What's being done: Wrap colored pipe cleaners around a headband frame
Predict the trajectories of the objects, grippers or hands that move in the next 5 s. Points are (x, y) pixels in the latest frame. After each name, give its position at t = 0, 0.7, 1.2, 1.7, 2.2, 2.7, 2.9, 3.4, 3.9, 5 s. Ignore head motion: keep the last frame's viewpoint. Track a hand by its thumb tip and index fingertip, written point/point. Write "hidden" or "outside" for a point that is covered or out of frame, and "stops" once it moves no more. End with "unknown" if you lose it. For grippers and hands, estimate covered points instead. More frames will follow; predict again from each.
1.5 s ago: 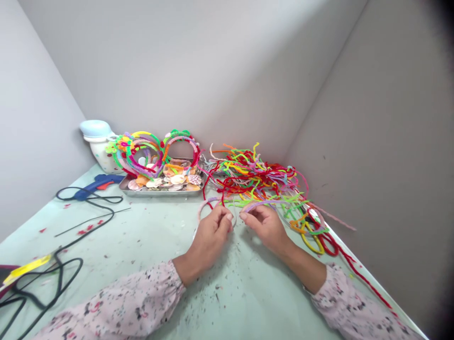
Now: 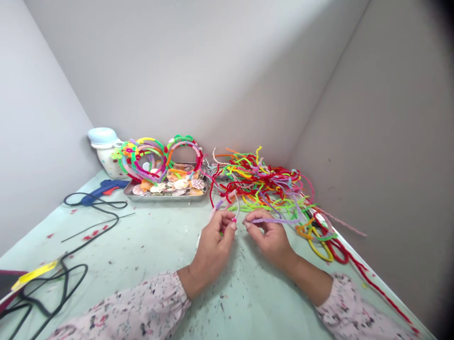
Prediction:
purple pipe cleaner: (282, 222) (293, 236) (292, 252) (293, 255) (292, 254) (292, 254) (292, 257) stops
partly wrapped headband frame: (231, 194) (232, 192) (231, 193) (233, 193) (232, 193) (234, 195) (235, 197) (235, 200) (230, 205) (228, 208)
left hand: (234, 224)/(236, 218) (237, 228)/(241, 222) (236, 227)/(238, 220) (237, 228)/(240, 223) (237, 226)/(239, 223) (234, 227)/(238, 223) (234, 226)/(239, 224) stops
right hand: (248, 223)/(247, 222) (243, 226)/(243, 227) stops

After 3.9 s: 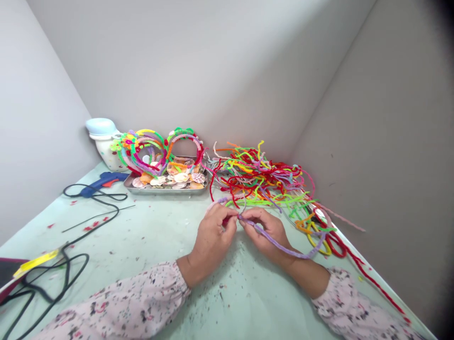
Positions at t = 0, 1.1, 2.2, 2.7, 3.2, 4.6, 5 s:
purple pipe cleaner: (291, 252) (291, 252) (286, 225) (286, 224) (289, 235) (291, 260) (291, 262)
left hand: (233, 218)/(240, 217) (233, 221)/(241, 220) (234, 223)/(242, 222) (234, 221)/(240, 220) (233, 221)/(238, 225) (235, 227)/(233, 234) (235, 228)/(233, 236)
right hand: (244, 223)/(242, 219) (243, 222)/(240, 218) (244, 221)/(241, 221) (242, 221)/(240, 221) (243, 222)/(241, 223) (241, 233)/(237, 232) (241, 234)/(238, 233)

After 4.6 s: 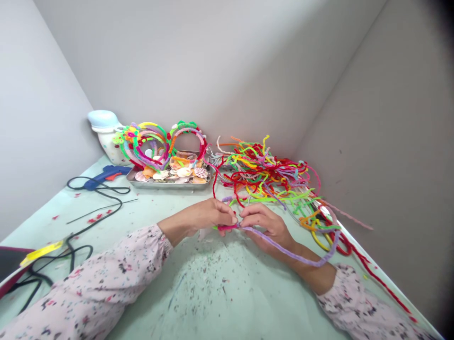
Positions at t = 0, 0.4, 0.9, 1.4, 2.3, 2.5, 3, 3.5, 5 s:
purple pipe cleaner: (297, 257) (296, 258) (296, 258) (296, 256) (296, 253) (296, 253) (295, 251) (295, 250) (291, 245)

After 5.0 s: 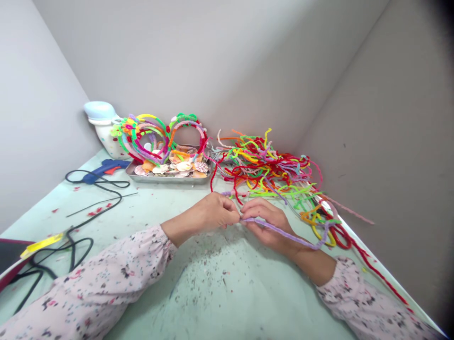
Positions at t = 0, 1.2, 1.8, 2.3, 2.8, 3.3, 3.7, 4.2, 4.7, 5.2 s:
purple pipe cleaner: (292, 238) (295, 230) (294, 223) (294, 221) (295, 215) (295, 218) (293, 207) (294, 203) (284, 187) (277, 180)
partly wrapped headband frame: (228, 194) (231, 190) (232, 189) (232, 189) (232, 180) (234, 178) (236, 178) (239, 177) (249, 185) (265, 195)
left hand: (238, 219)/(238, 225) (237, 212)/(243, 215) (241, 210)/(245, 213) (242, 214)/(243, 216) (240, 215)/(243, 219) (242, 215)/(244, 218) (240, 216)/(244, 220) (240, 217)/(243, 221) (242, 212)/(245, 213) (238, 200)/(239, 203)
right hand: (247, 221)/(242, 220) (251, 211)/(245, 212) (251, 208)/(247, 210) (250, 211)/(246, 213) (247, 210)/(246, 214) (250, 211)/(248, 214) (250, 208)/(247, 214) (248, 209)/(246, 217) (278, 189)/(260, 180) (290, 180)/(277, 187)

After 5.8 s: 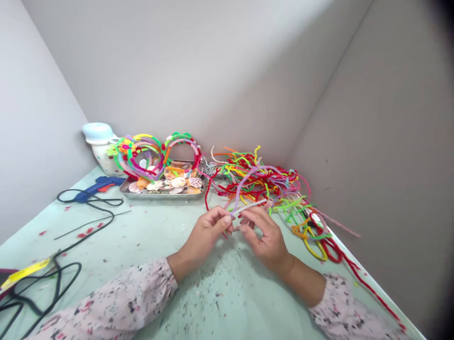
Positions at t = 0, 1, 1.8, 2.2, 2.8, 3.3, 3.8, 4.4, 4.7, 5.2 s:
purple pipe cleaner: (251, 171) (263, 206) (254, 197) (254, 199) (249, 197) (245, 197) (283, 253) (297, 280) (293, 288) (298, 280)
partly wrapped headband frame: (252, 205) (252, 211) (231, 202) (230, 202) (235, 201) (237, 196) (242, 202) (230, 203) stops
left hand: (233, 217)/(233, 224) (237, 224)/(235, 229) (233, 223)/(233, 227) (232, 223)/(234, 226) (227, 215)/(228, 218) (224, 211)/(224, 214) (229, 216)/(230, 219) (233, 224)/(239, 225) (233, 223)/(239, 226) (232, 223)/(235, 227)
right hand: (243, 228)/(239, 215) (241, 225)/(238, 226) (238, 228)/(237, 232) (237, 230)/(236, 233) (240, 227)/(239, 224) (234, 233)/(232, 208) (242, 227)/(241, 209) (241, 228)/(237, 227) (241, 230)/(234, 230) (240, 232)/(235, 231)

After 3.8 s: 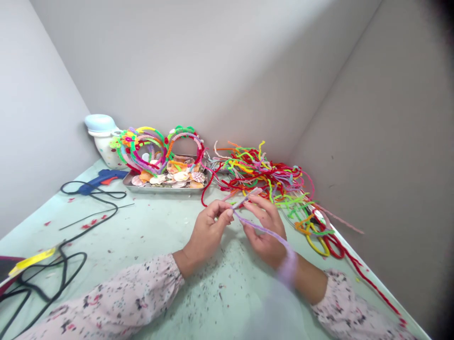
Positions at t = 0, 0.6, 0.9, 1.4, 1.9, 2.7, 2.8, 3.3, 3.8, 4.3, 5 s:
purple pipe cleaner: (287, 247) (302, 274) (297, 282) (302, 274) (309, 273) (297, 241) (297, 239) (293, 230) (288, 222) (289, 223) (282, 215)
partly wrapped headband frame: (247, 196) (234, 197) (233, 197) (232, 197) (231, 196) (233, 198) (233, 199) (230, 200) (231, 196) (230, 202) (230, 203)
left hand: (233, 210)/(233, 213) (237, 218)/(243, 219) (237, 217)/(243, 220) (236, 217)/(239, 221) (238, 220)/(240, 225) (239, 222)/(242, 224) (239, 223)/(242, 226) (237, 224)/(242, 226) (236, 224)/(243, 225) (238, 226)/(242, 227) (239, 228)/(243, 230)
right hand: (246, 221)/(245, 203) (245, 223)/(241, 221) (245, 224)/(238, 224) (244, 226)/(238, 225) (244, 227)/(240, 225) (246, 225)/(245, 221) (246, 225)/(245, 222) (247, 225)/(245, 224) (245, 224)/(244, 224) (246, 224)/(245, 226) (247, 221)/(245, 229)

